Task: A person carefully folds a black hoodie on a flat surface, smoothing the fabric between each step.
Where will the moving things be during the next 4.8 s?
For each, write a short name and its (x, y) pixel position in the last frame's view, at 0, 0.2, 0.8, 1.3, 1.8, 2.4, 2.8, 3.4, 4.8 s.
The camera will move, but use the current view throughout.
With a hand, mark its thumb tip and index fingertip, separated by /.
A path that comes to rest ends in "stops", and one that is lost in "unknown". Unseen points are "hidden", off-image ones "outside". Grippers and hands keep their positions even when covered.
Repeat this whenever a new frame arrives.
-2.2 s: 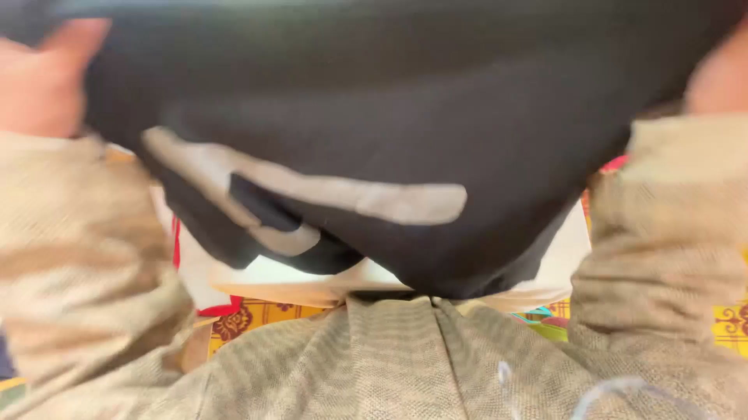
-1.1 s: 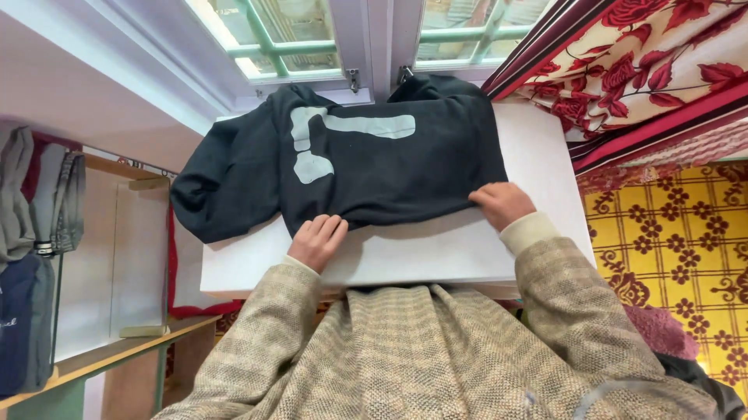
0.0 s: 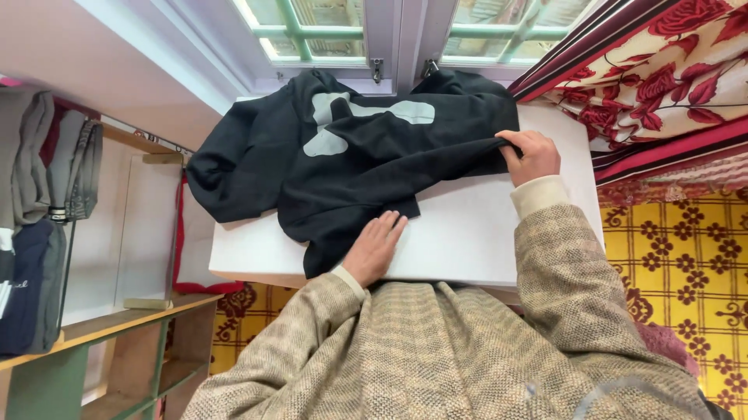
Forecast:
black hoodie with grey print: (356, 157) (358, 156) (366, 164) (371, 165) (373, 168) (375, 167) (377, 168) stops
left hand: (392, 244)/(403, 219) (380, 228)/(386, 220) (333, 287)/(331, 280) (337, 268)/(335, 265) (288, 212)/(293, 224) (239, 155)/(220, 154) (334, 259)/(320, 265) (345, 293)/(335, 295) (386, 217)/(372, 194)
right hand: (501, 144)/(499, 135) (499, 143)/(497, 136) (513, 227)/(505, 220) (531, 221)/(524, 214) (543, 225)/(536, 218) (537, 228)/(531, 219) (535, 233)/(534, 226) (537, 232)/(537, 227) (418, 216)/(421, 187)

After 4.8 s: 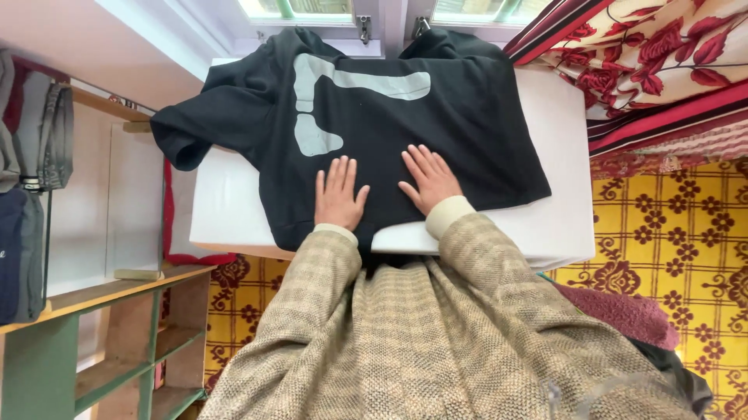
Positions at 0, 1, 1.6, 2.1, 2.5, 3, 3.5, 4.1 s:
left hand: (366, 185)/(351, 160) (264, 173)/(255, 180) (377, 184)/(364, 158) (365, 211)/(351, 179) (400, 233)/(399, 209) (400, 228)/(400, 208) stops
right hand: (399, 183)/(403, 154) (524, 120)/(538, 127) (410, 176)/(417, 145) (510, 138)/(540, 120) (533, 95)/(532, 107) (536, 106)/(538, 116) (531, 128)/(533, 117) (525, 117)/(522, 115)

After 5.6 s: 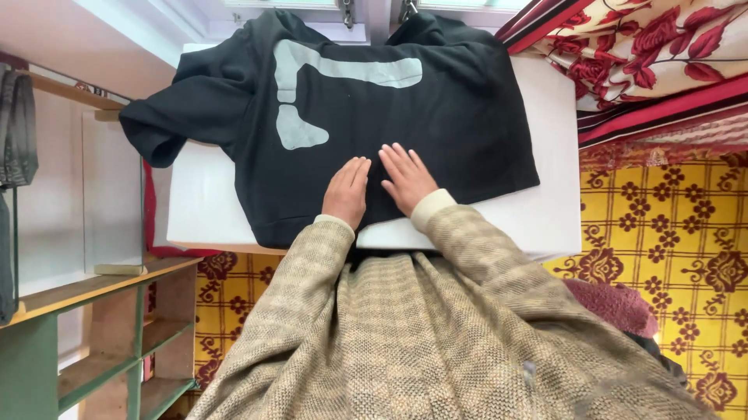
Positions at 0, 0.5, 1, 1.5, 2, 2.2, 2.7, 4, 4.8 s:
left hand: (366, 180)/(369, 163) (273, 181)/(249, 162) (345, 183)/(332, 156) (331, 181)/(317, 155) (307, 185)/(287, 160) (280, 187)/(258, 167) (355, 193)/(342, 163) (291, 186)/(270, 160) (295, 188)/(271, 165)
right hand: (385, 180)/(384, 151) (472, 150)/(493, 124) (389, 176)/(394, 143) (419, 161)/(433, 127) (444, 160)/(458, 130) (473, 155)/(492, 128) (390, 176)/(399, 143) (456, 162)/(469, 132) (448, 172)/(458, 140)

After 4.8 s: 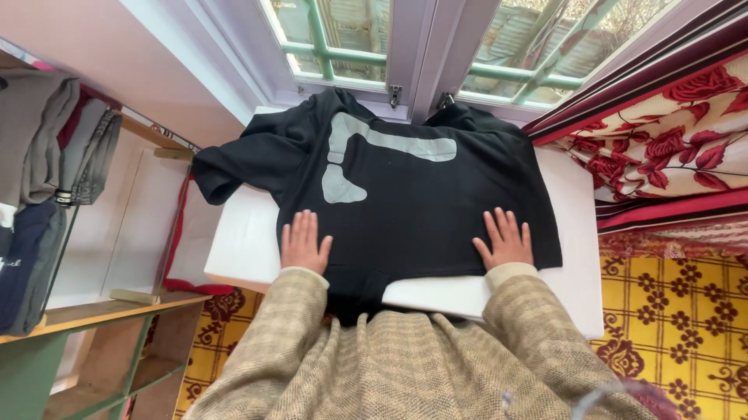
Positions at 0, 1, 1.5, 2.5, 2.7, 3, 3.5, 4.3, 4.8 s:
black hoodie with grey print: (389, 189) (384, 196) (388, 193) (378, 175) (379, 180) (376, 180) (377, 167) stops
left hand: (331, 239)/(313, 216) (341, 343)/(324, 327) (272, 217)/(296, 202) (254, 117)/(271, 106) (296, 181)/(290, 180) (309, 216)/(298, 213) (296, 175)/(290, 174) (289, 177)/(283, 178) (284, 226)/(278, 212)
right hand: (473, 242)/(483, 215) (497, 243)/(510, 222) (505, 240)/(514, 221) (517, 239)/(518, 230) (524, 243)/(529, 230) (532, 243)/(535, 230) (534, 199)/(550, 183) (541, 199)/(556, 185) (523, 225)/(525, 206)

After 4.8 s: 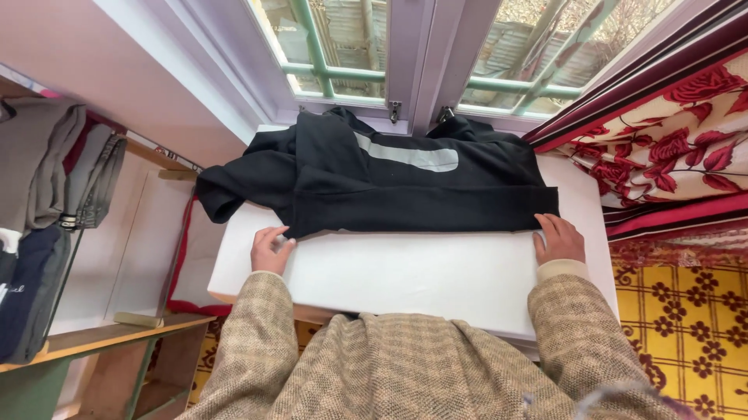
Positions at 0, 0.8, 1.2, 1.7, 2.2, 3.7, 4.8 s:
black hoodie with grey print: (383, 181) (380, 181) (384, 181) (385, 202) stops
left hand: (293, 243)/(287, 229) (297, 231)/(296, 224) (288, 232)/(292, 231) (278, 279)/(277, 279) (301, 274)/(299, 265) (342, 295)/(345, 263) (372, 263)/(376, 231)
right hand: (536, 234)/(537, 215) (533, 229)/(532, 215) (543, 225)/(542, 224) (539, 272)/(537, 270) (533, 273)/(536, 254) (486, 278)/(496, 246) (481, 269)/(487, 239)

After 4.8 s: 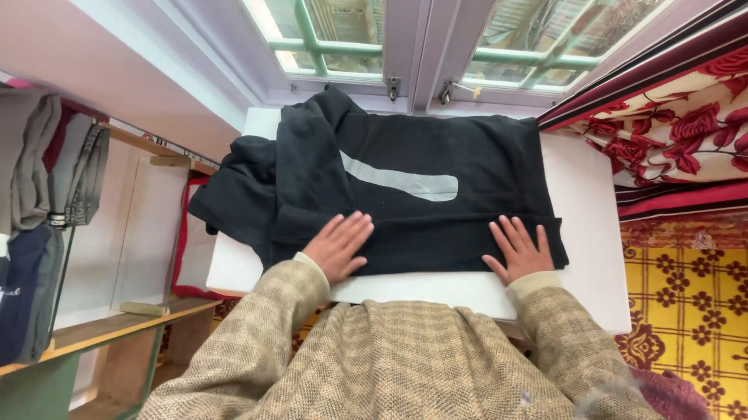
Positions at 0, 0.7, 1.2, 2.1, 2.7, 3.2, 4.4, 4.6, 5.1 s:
left hand: (369, 258)/(372, 225) (390, 268)/(398, 237) (287, 155)/(270, 150) (352, 283)/(353, 256) (328, 301)/(326, 270) (324, 292)/(316, 245) (360, 244)/(360, 216) (345, 248)/(339, 228) (328, 274)/(331, 260)
right hand: (483, 258)/(490, 226) (473, 254)/(480, 222) (485, 249)/(492, 222) (445, 252)/(457, 213) (510, 204)/(516, 198) (445, 97)/(446, 84) (475, 136)/(469, 118) (524, 184)/(522, 174) (529, 222)/(546, 213)

